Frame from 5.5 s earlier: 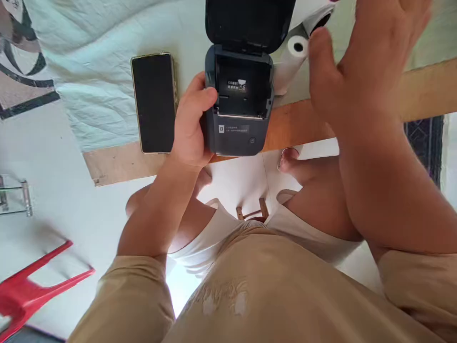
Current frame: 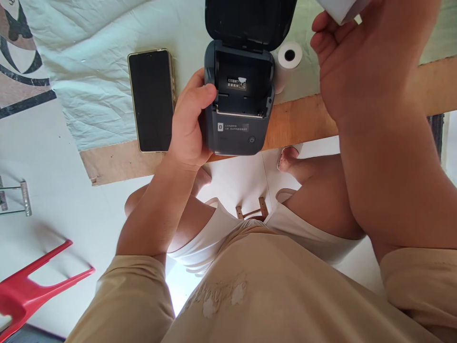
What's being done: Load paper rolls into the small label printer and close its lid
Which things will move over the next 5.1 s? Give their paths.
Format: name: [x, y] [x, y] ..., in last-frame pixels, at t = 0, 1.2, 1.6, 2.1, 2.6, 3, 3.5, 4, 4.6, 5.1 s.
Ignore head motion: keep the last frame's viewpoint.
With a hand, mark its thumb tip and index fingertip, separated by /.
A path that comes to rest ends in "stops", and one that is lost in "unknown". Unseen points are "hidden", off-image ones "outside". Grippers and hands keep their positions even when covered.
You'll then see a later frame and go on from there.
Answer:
paper roll with wide black core: [343, 9] [326, 28] [324, 28] [326, 29] [324, 29] [320, 31] [320, 30] [318, 31] stops
right hand: outside [323, 33]/outside [328, 34]/outside [338, 26]/outside [337, 23]/outside [323, 36]/[330, 1] [319, 42]/[322, 9] [309, 42]/[307, 21] [307, 49]/[299, 21] [302, 53]/[298, 26]

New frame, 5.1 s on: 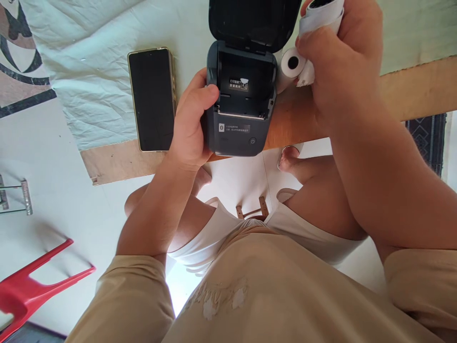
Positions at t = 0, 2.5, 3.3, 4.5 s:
paper roll with wide black core: [318, 30] [253, 81] [248, 90] [244, 101]
left hand: [214, 84]/[228, 77] [217, 80]/[229, 72] [221, 79]/[228, 82] [240, 116]/[233, 70]
right hand: [304, 51]/[301, 24] [273, 104]/[261, 71] [272, 94]/[255, 89] [288, 69]/[270, 56]

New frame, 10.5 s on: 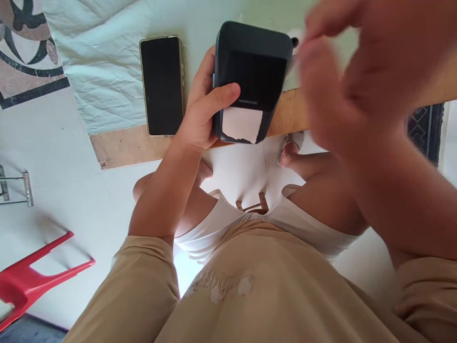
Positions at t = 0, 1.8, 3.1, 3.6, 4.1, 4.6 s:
paper roll with wide black core: [241, 124] [250, 83] hidden hidden hidden [364, 22]
left hand: [240, 84]/[239, 50] [229, 70]/[245, 34] [226, 69]/[244, 52] [228, 70]/[250, 56] [225, 68]/[249, 55] [226, 65]/[238, 56]

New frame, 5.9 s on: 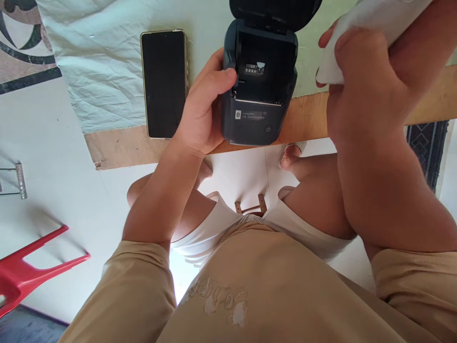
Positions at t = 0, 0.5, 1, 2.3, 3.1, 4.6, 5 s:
paper roll with narrow core: [371, 27] [323, 35] [287, 41] [265, 96] [257, 125] [273, 78] [270, 78]
left hand: [235, 66]/[250, 55] [235, 67]/[251, 53] [237, 72]/[259, 59] [262, 112]/[257, 30] [252, 82]/[257, 52] [243, 67]/[264, 65] [250, 72]/[265, 74]

